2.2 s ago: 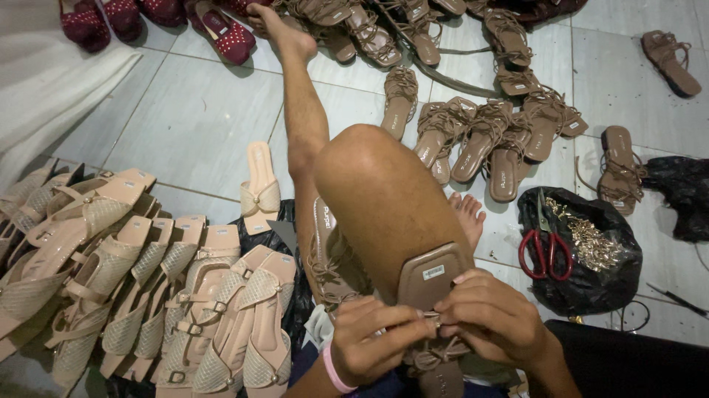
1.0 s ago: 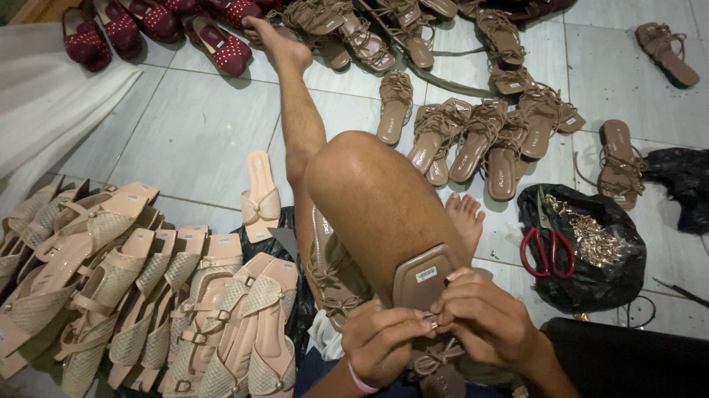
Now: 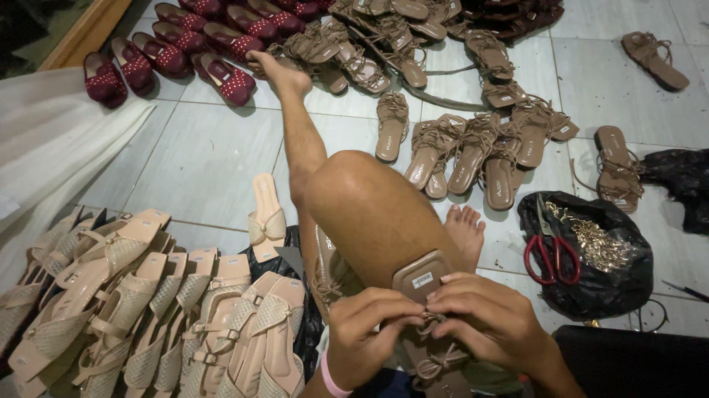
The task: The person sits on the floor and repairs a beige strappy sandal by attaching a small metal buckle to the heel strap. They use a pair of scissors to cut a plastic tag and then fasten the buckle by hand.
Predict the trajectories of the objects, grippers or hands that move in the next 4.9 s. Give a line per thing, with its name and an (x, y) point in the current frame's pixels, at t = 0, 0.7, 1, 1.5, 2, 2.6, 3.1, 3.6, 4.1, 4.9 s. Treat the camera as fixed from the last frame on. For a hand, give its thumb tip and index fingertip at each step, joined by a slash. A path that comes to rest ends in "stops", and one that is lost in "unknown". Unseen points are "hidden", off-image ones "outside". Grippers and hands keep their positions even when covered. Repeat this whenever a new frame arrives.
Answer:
brown strappy sandal: (433, 328) (432, 328) (433, 330) (434, 331) (434, 328) (434, 327) (433, 326) (435, 322) (432, 325) (417, 332)
left hand: (413, 317)/(414, 306) (415, 316)/(417, 310) (411, 320)/(423, 314) (420, 322)/(428, 316) (417, 313)/(417, 302) (417, 310)/(417, 299) (416, 309)/(419, 302) (421, 327)/(413, 279) (430, 325)/(427, 304) (409, 329)/(409, 316)
right hand: (437, 330)/(437, 304) (441, 331)/(432, 310) (443, 330)/(434, 315) (445, 333)/(440, 317) (438, 322)/(439, 300) (431, 324)/(436, 299) (432, 323)/(433, 301) (441, 331)/(459, 270) (439, 318)/(450, 296) (601, 212)/(611, 209)

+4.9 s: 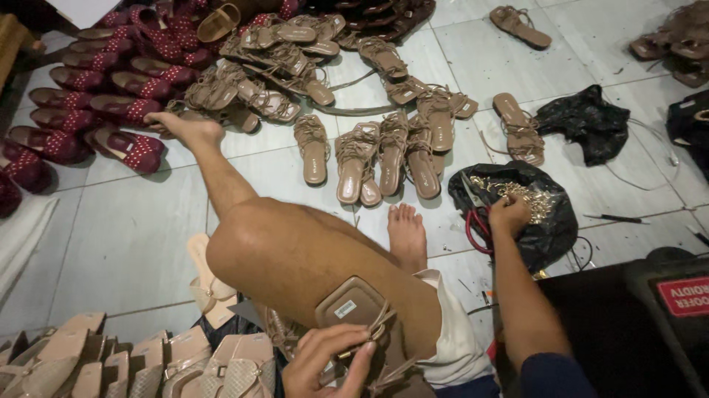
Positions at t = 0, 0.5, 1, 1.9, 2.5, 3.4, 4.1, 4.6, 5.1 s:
brown strappy sandal: (374, 346) (373, 343) (374, 335) (386, 340) (389, 340) (384, 340) (385, 343) stops
small gold metal fitting: hidden hidden (515, 201) (392, 329) stops
left hand: (368, 345)/(362, 334) (366, 349)/(357, 331) (371, 342)/(366, 324) (384, 349)/(377, 339) (384, 347)/(380, 338) (387, 342)/(382, 334) (387, 347)/(383, 337) stops
right hand: (507, 175)/(514, 170) (496, 183)/(504, 183) (508, 169)/(509, 172) (406, 332)/(395, 323) (402, 337)/(392, 328) (401, 332)/(391, 325) (402, 337)/(393, 329) stops

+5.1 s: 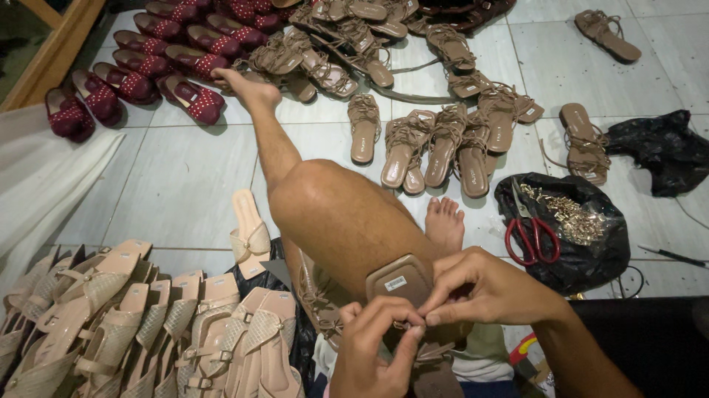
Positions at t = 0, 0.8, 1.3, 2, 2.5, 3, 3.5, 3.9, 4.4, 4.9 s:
left hand: (417, 332)/(414, 324) (416, 329)/(414, 321) (418, 329)/(416, 321) (417, 329)/(415, 322) (419, 330)/(417, 323) (419, 331)/(418, 323) (418, 330)/(417, 322) (418, 334)/(421, 326) (417, 330)/(417, 325) (417, 331)/(400, 300)

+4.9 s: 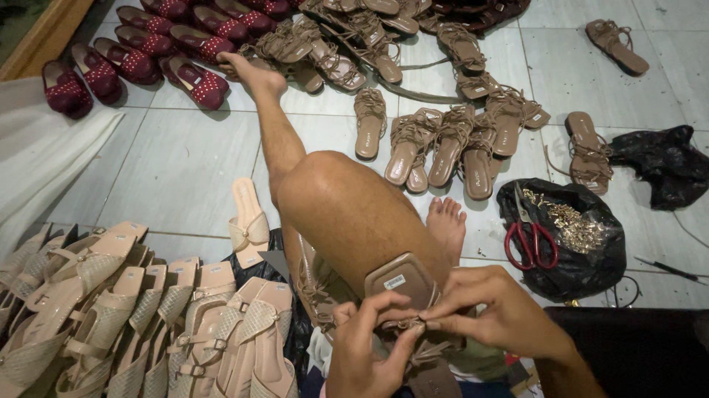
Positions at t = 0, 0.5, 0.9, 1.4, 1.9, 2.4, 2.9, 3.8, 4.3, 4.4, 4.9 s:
left hand: (417, 330)/(401, 298) (419, 328)/(402, 300) (420, 328)/(407, 301) (420, 329)/(407, 311) (421, 328)/(409, 311) (421, 328)/(407, 312) (419, 330)/(408, 316) stops
right hand: (437, 328)/(425, 316) (437, 320)/(431, 318) (437, 314)/(435, 320) (434, 318)/(429, 319) (435, 319)/(431, 320) (434, 320)/(433, 322) (434, 326)/(430, 323) stops

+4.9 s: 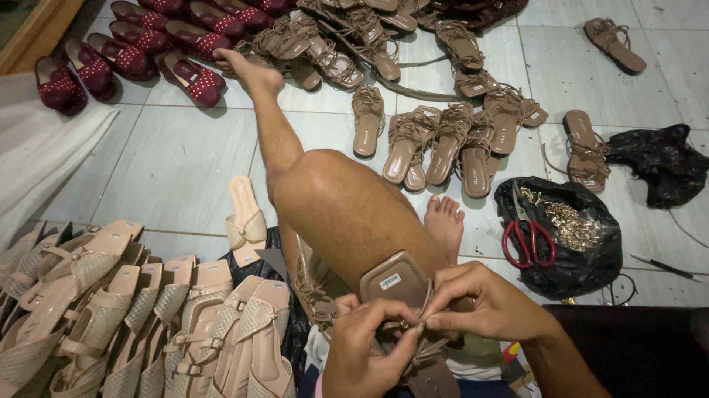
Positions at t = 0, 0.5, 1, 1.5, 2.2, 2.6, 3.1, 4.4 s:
brown strappy sandal: (410, 328) (409, 328) (410, 328) (410, 329) (410, 331) (410, 331) (409, 330) (397, 310)
small gold metal fitting: (423, 323) (423, 323) (423, 323) (425, 323) (423, 327) (424, 328) (424, 325) (421, 277)
left hand: (419, 333)/(408, 321) (417, 335)/(410, 318) (416, 333)/(408, 317) (417, 333)/(410, 317) (416, 338)/(410, 320) (414, 338)/(411, 321) (412, 336)/(408, 312) (387, 306)/(397, 267)
right hand: (431, 328)/(426, 325) (431, 328)/(427, 326) (432, 328)/(427, 324) (434, 329)/(427, 323) (432, 333)/(426, 326) (431, 334)/(426, 326) (432, 328)/(423, 322) (430, 281)/(424, 281)

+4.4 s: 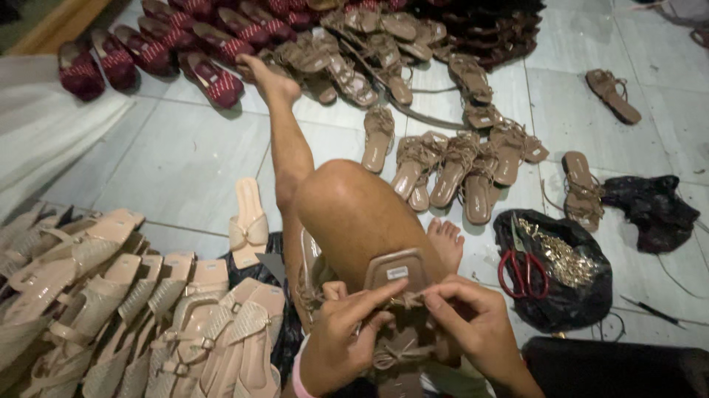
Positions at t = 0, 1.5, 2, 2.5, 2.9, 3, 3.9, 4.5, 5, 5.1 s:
brown strappy sandal: (398, 326) (400, 328) (400, 330) (398, 333) (397, 332) (394, 334) (367, 333) (356, 336) (382, 332) (385, 332)
small gold metal fitting: (422, 296) (427, 308) (428, 313) (427, 316) (431, 309) hidden hidden hidden hidden hidden
small thin pointed tool: hidden hidden hidden hidden hidden hidden (500, 311) (491, 317) (473, 279) (471, 276)
left hand: (389, 322)/(404, 284) (419, 323)/(411, 295) (422, 327)/(418, 306) (423, 328)/(420, 313) (417, 331)/(414, 303) (399, 332)/(405, 288) (335, 316)/(321, 284) (327, 324)/(317, 295) (377, 325)/(372, 293) (384, 324)/(381, 290)
right hand: (431, 301)/(425, 301) (436, 310)/(432, 315) (435, 314)/(434, 318) (435, 318)/(434, 318) (441, 315)/(432, 310) (444, 319)/(435, 310) (506, 291)/(495, 286) (482, 298)/(487, 291) (464, 267)/(468, 262) (461, 266)/(466, 260)

